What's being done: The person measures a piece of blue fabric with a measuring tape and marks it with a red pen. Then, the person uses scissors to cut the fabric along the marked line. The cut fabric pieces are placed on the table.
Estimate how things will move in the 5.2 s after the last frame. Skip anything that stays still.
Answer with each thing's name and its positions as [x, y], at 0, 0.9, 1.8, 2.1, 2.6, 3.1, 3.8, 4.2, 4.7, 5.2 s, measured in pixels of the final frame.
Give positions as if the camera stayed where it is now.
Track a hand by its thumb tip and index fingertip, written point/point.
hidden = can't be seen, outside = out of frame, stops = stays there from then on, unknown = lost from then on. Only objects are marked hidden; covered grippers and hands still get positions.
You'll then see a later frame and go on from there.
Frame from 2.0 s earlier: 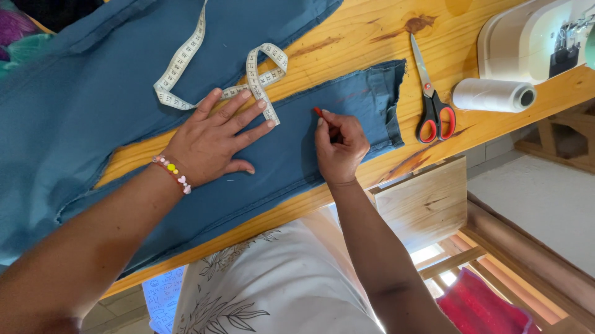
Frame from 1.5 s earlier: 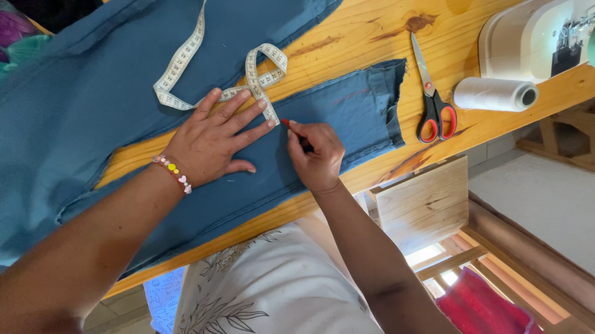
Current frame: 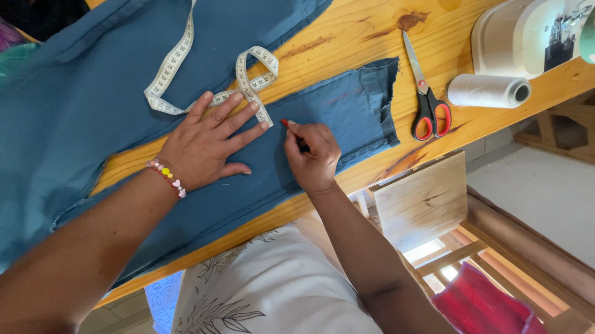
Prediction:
red marking pen: [285, 123] [278, 128] [318, 111] [306, 115] [353, 97] [298, 122] [293, 121] [308, 115] [303, 114] [302, 115]
white measuring tape: [219, 96] [220, 97] [220, 97] [220, 97] [219, 97] [221, 96] [221, 97] [220, 97] [221, 96] [207, 98]
left hand: [249, 169]/[267, 126] [249, 169]/[267, 126] [249, 169]/[267, 126] [249, 168]/[267, 126] [250, 170]/[266, 126] [250, 168]/[266, 126] [250, 168]/[267, 125] [250, 168]/[267, 126] [248, 171]/[266, 127] [234, 177]/[248, 130]
right hand: [293, 128]/[291, 134] [284, 134]/[282, 136] [325, 118]/[324, 115] [314, 122]/[311, 121] [360, 104]/[359, 100] [305, 130]/[303, 126] [300, 127]/[298, 126] [314, 122]/[313, 118] stops

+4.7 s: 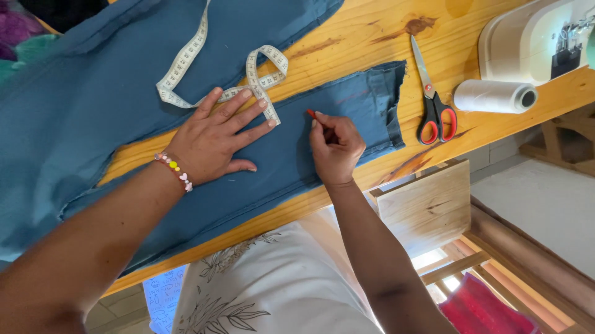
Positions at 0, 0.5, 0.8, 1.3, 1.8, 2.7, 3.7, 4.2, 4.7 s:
red marking pen: [311, 113] [310, 113] [304, 117] [264, 130] [279, 124] [301, 119] [266, 129] [295, 121] [300, 119]
white measuring tape: [231, 92] [217, 93] [216, 93] [216, 92] [214, 93] [214, 93] [215, 93] [215, 93] [210, 93]
left hand: [254, 168]/[274, 124] [240, 173]/[256, 126] [239, 174]/[254, 126] [237, 173]/[254, 127] [237, 172]/[255, 126] [238, 172]/[254, 127] [238, 170]/[255, 126] [238, 171]/[255, 127] [216, 181]/[229, 133]
right hand: [319, 120]/[318, 118] [318, 120]/[317, 118] [310, 124]/[311, 120] [271, 136]/[270, 134] [287, 131]/[285, 129] [310, 126]/[308, 123] [272, 134]/[272, 136] [304, 127]/[301, 124] [308, 125]/[307, 122]

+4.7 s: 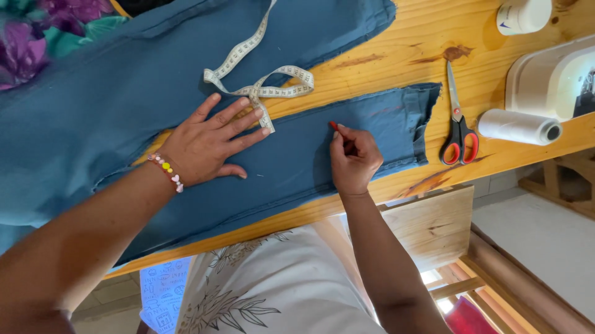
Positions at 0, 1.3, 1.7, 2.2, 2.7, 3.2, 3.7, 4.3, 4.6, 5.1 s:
red marking pen: [334, 126] [292, 133] [287, 133] [286, 134] [298, 131] [300, 132] [259, 138] [278, 135] [272, 136] [266, 136]
left hand: [245, 175]/[266, 131] [244, 174]/[268, 131] [245, 173]/[267, 131] [245, 173]/[267, 132] [245, 173]/[267, 131] [233, 178]/[255, 131] [228, 178]/[251, 132] stops
right hand: [340, 132]/[340, 129] [299, 140]/[297, 139] [292, 140]/[291, 140] [293, 140]/[291, 141] [305, 138]/[303, 136] [306, 139]/[306, 136] [265, 144]/[265, 144] [285, 143]/[284, 139] [280, 142]/[277, 142] [272, 142]/[271, 142]

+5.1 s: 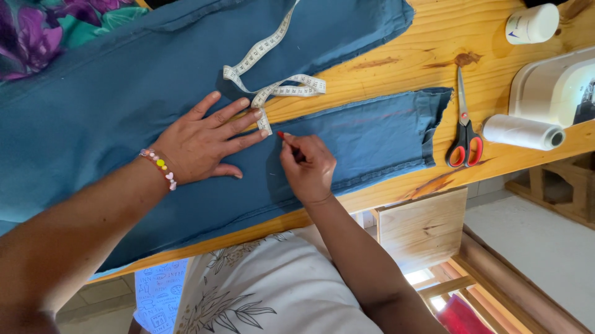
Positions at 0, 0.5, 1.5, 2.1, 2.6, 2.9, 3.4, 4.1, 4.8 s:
red marking pen: [281, 135] [288, 136] [275, 136] [286, 136] [276, 136] [265, 136] [278, 136] stops
left hand: [241, 176]/[265, 132] [242, 176]/[266, 132] [242, 176]/[265, 131] [240, 174]/[266, 131] [234, 175]/[256, 130] [235, 173]/[258, 130] [235, 173]/[257, 130] [228, 171]/[248, 122] [248, 185]/[254, 145]
right hand: [287, 141]/[286, 142] [296, 141]/[294, 136] [277, 142]/[279, 140] [290, 141]/[290, 141] [280, 142]/[280, 142] [270, 142]/[270, 142] [281, 141]/[281, 140] [282, 142]/[282, 140] [277, 141]/[278, 132]

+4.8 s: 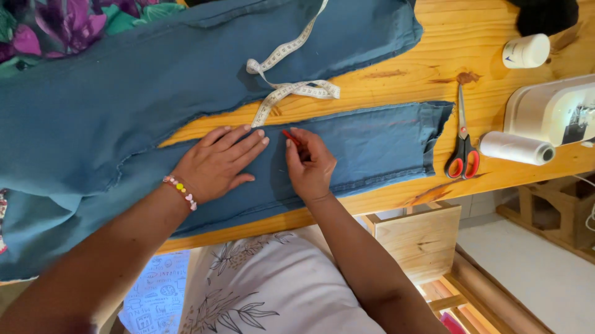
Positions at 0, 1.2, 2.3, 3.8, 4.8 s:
red marking pen: [289, 136] [263, 133] [278, 132] [267, 132] [274, 136]
left hand: [258, 179]/[268, 141] [251, 181]/[264, 150] [248, 185]/[265, 150] [230, 189]/[246, 146] [230, 189]/[247, 146]
right hand: [290, 139]/[292, 131] [263, 138]/[267, 133] [279, 139]/[283, 134] [268, 139]/[271, 134] [273, 142]/[277, 137]

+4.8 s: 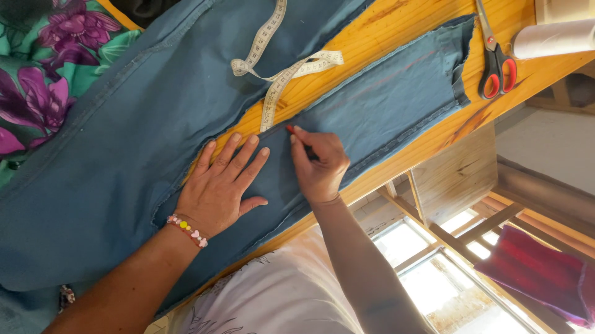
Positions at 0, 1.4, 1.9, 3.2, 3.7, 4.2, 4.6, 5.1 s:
red marking pen: [291, 129] [374, 92] [405, 73] [423, 62] [269, 146] [269, 143] [280, 139] [311, 122]
right hand: [292, 136]/[295, 129] [377, 95]/[380, 91] [411, 76]/[412, 73] [433, 67]/[427, 65] [275, 152]/[278, 148] [275, 149]/[274, 145] [286, 143]/[285, 140] [317, 128]/[318, 122]

